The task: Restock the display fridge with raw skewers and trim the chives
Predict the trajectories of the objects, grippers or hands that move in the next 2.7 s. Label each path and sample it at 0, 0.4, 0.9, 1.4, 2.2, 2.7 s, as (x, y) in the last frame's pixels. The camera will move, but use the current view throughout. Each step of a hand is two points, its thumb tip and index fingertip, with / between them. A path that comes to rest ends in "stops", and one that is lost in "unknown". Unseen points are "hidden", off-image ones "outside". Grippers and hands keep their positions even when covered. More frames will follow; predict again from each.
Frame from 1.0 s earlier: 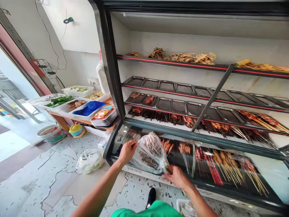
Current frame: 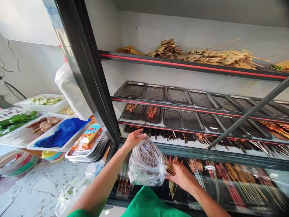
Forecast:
clear plastic bag: (146, 163) (145, 155) (150, 155) (160, 134) (143, 126) (140, 127)
large bunch of dark meat skewers: (151, 158) (151, 152) (157, 149) (165, 131) (151, 126) (148, 126)
left hand: (144, 135)/(144, 134) (143, 128)/(143, 130) (154, 105)/(152, 98) (145, 133)/(145, 133) (154, 140)/(155, 137) (158, 136)/(157, 138)
right hand: (165, 176)/(168, 171) (164, 173)/(167, 165) (170, 170)/(173, 168) (172, 152)/(174, 153) (157, 147)/(160, 146) (154, 146)/(157, 146)

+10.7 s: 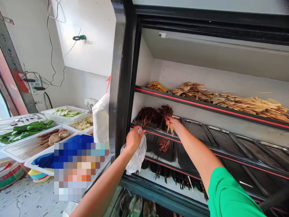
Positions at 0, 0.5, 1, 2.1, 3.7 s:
clear plastic bag: (136, 154) (137, 158) (148, 153) (147, 149) (139, 152)
small bunch of dark meat skewers: (167, 115) (179, 121) (169, 121) (174, 121) (174, 121)
left hand: (144, 130)/(141, 129) (144, 134)/(141, 133) (163, 128)/(167, 121) (154, 128)/(158, 124) (137, 123)/(137, 124)
right hand: (167, 117)/(167, 117) (178, 125)/(180, 124) (167, 124)/(167, 125) (162, 124)/(166, 129) unknown

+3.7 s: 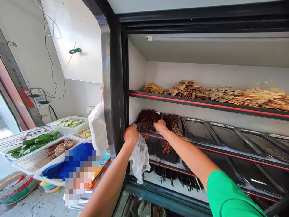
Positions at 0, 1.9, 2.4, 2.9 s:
clear plastic bag: (140, 157) (120, 184) (151, 180) outside
large bunch of dark meat skewers: hidden (148, 117) (151, 122) hidden
left hand: (135, 128)/(136, 129) (120, 156)/(119, 159) unknown

